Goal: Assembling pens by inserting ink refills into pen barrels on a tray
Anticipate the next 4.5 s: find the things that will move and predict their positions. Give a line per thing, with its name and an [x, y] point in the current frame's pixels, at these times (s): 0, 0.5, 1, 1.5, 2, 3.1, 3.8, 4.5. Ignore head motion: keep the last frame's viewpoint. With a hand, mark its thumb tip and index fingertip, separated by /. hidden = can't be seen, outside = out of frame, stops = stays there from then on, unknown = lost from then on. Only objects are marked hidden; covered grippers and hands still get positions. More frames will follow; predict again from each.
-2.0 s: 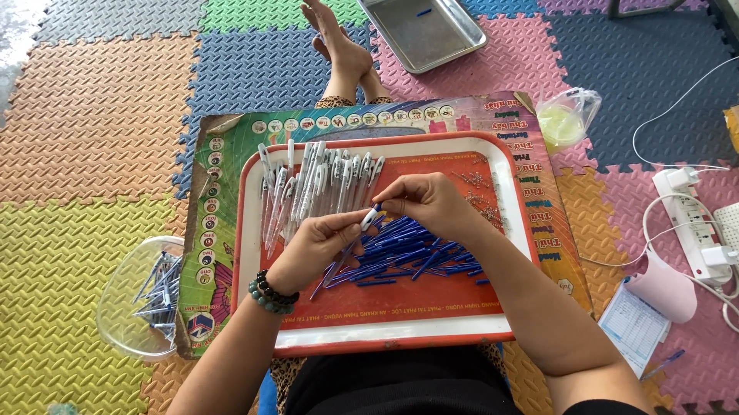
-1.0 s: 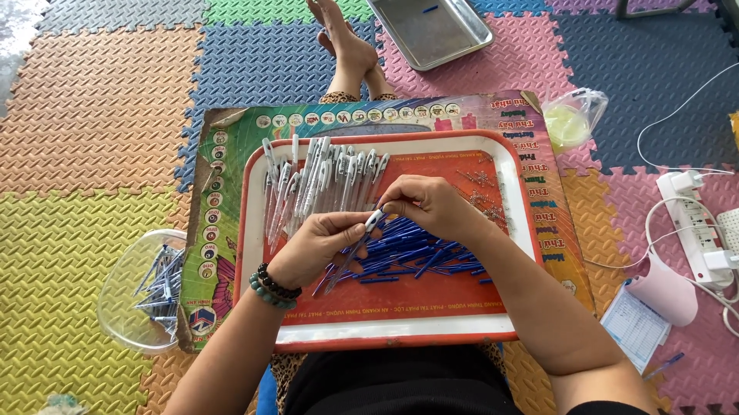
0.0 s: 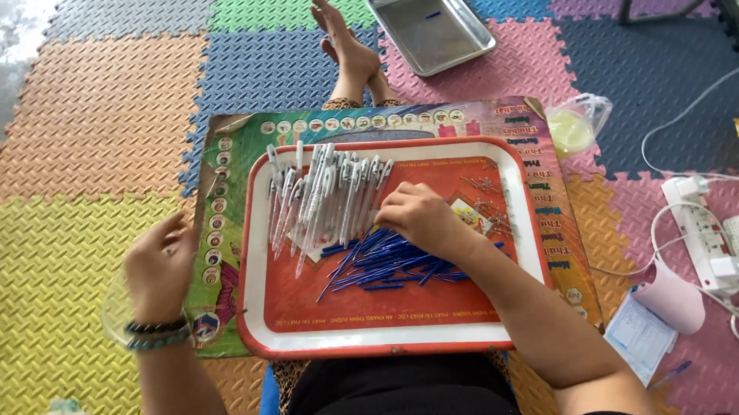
clear pen barrel with white clip: hidden hidden [278, 210] [273, 198] [374, 218] [371, 217] [348, 206] [354, 213]
left hand: [196, 236]/[185, 220] [292, 212]/[281, 193] [281, 236]/[279, 196] [276, 220]/[269, 179] [373, 237]/[373, 217] [364, 231]/[371, 210] [342, 212]/[350, 195] [348, 217]/[358, 202]
right hand: [379, 225]/[379, 224] [464, 177]/[466, 174] [463, 186]/[468, 186] [461, 169]/[455, 166] [441, 168]/[444, 168] [402, 183]/[393, 178] [400, 187]/[398, 193] [435, 156]/[430, 156]

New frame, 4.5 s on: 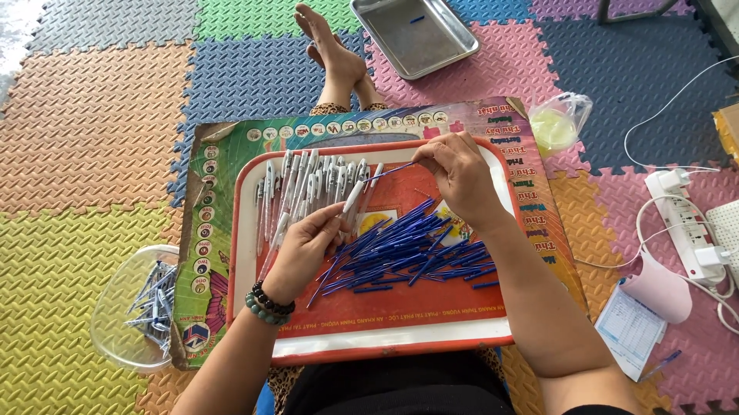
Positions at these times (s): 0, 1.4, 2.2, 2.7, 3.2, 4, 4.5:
clear pen barrel with white clip: [342, 217] [326, 209] [351, 227] [352, 227] [355, 233] [287, 219] hidden
left hand: [335, 221]/[346, 205] [322, 213]/[333, 198] [347, 232]/[358, 217] [347, 234]/[359, 220] [350, 236]/[363, 222] [292, 228]/[301, 201] [161, 255]/[148, 239]
right hand: [419, 158]/[414, 158] [351, 240]/[357, 234] [395, 176]/[391, 163] [398, 178]/[392, 177] [392, 188]/[387, 187] [401, 169]/[399, 166] [418, 187]/[420, 190]

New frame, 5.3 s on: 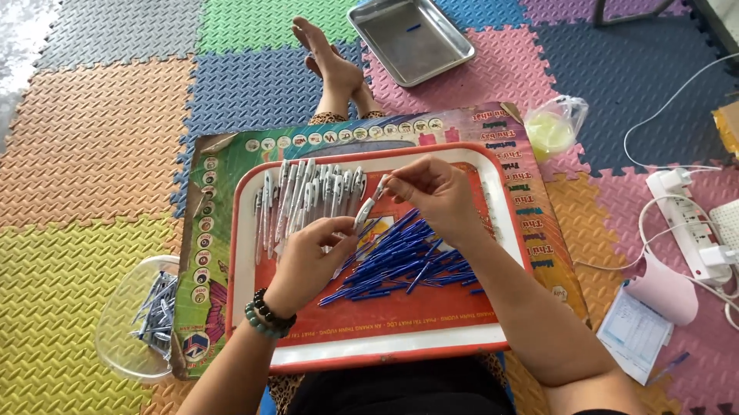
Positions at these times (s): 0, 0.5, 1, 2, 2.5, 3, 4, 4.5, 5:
clear pen barrel with white clip: [353, 228] [345, 230] [338, 227] [340, 229] [336, 227] [336, 228] [344, 237] stops
blue ink refill: hidden hidden hidden hidden [362, 241] [396, 176] hidden hidden hidden
left hand: [354, 240]/[354, 224] [348, 239]/[347, 225] [344, 237]/[342, 218] [344, 241]/[341, 224] [339, 237]/[335, 219] [338, 238]/[337, 221] [348, 243]/[351, 225] [347, 241]/[349, 223] [354, 247]/[355, 228]
right hand: [388, 183]/[391, 175] [375, 203]/[366, 196] [373, 221]/[378, 218] [380, 225]/[383, 218] [385, 226]/[390, 218] [427, 165]/[424, 162] [382, 214]/[380, 210] [390, 220]/[387, 216] [377, 215]/[375, 209]

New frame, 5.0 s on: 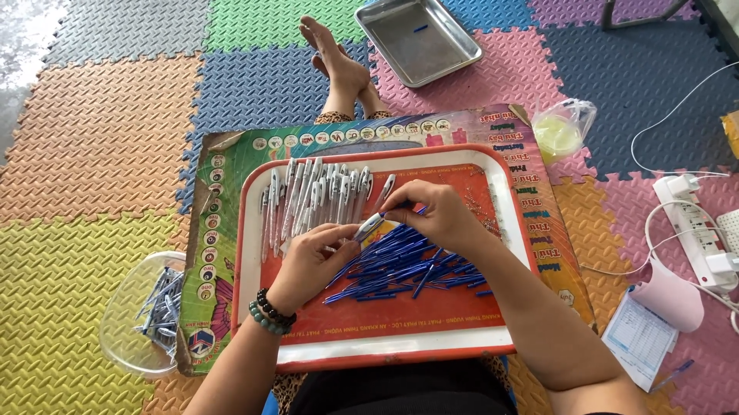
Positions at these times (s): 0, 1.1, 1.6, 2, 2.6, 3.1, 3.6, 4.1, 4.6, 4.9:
clear pen barrel with white clip: [353, 240] [351, 235] [351, 241] [351, 240] [352, 239] [191, 233] hidden hidden hidden hidden
left hand: [359, 246]/[360, 228] [353, 240]/[359, 225] [353, 242]/[360, 228] [352, 242]/[360, 228] [353, 241]/[359, 227] [200, 245]/[197, 234] [283, 224]/[287, 205] [363, 228]/[360, 221] [372, 223]/[375, 216] [368, 222]/[368, 212]
right hand: [384, 215]/[381, 209] [393, 197]/[396, 204] [381, 211]/[384, 215] [380, 207]/[389, 220] [379, 201]/[386, 222] [403, 201]/[402, 195] [444, 174]/[447, 171] [444, 187]/[449, 189] [411, 177]/[407, 167] [401, 184]/[397, 180]

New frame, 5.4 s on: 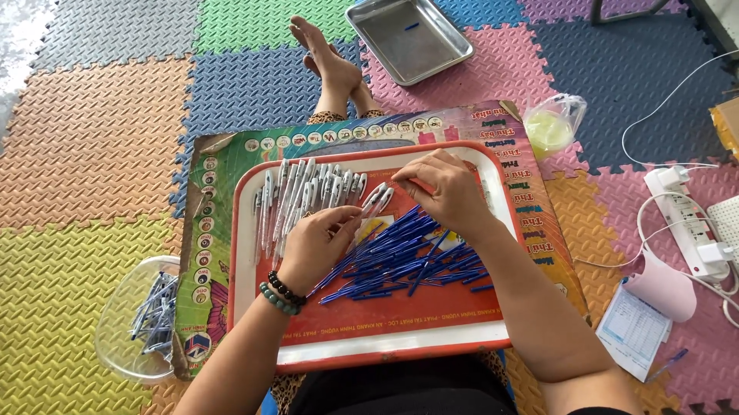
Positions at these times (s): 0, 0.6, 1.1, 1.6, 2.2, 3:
clear pen barrel with white clip: [360, 211] [347, 204] [339, 200] [341, 198] [344, 206] [345, 207]
blue ink refill: hidden [366, 226] [382, 196] [397, 168] [394, 175] [379, 183]
left hand: [357, 222]/[356, 212] [348, 213]/[347, 202] [336, 210]/[336, 199] [338, 210]/[337, 199] [342, 215]/[343, 203] [340, 217]/[346, 205]
right hand: [398, 182]/[394, 177] [376, 207]/[377, 202] [414, 178]/[398, 177] [427, 157]/[426, 157] [416, 160]/[418, 159] [394, 177]/[384, 164]

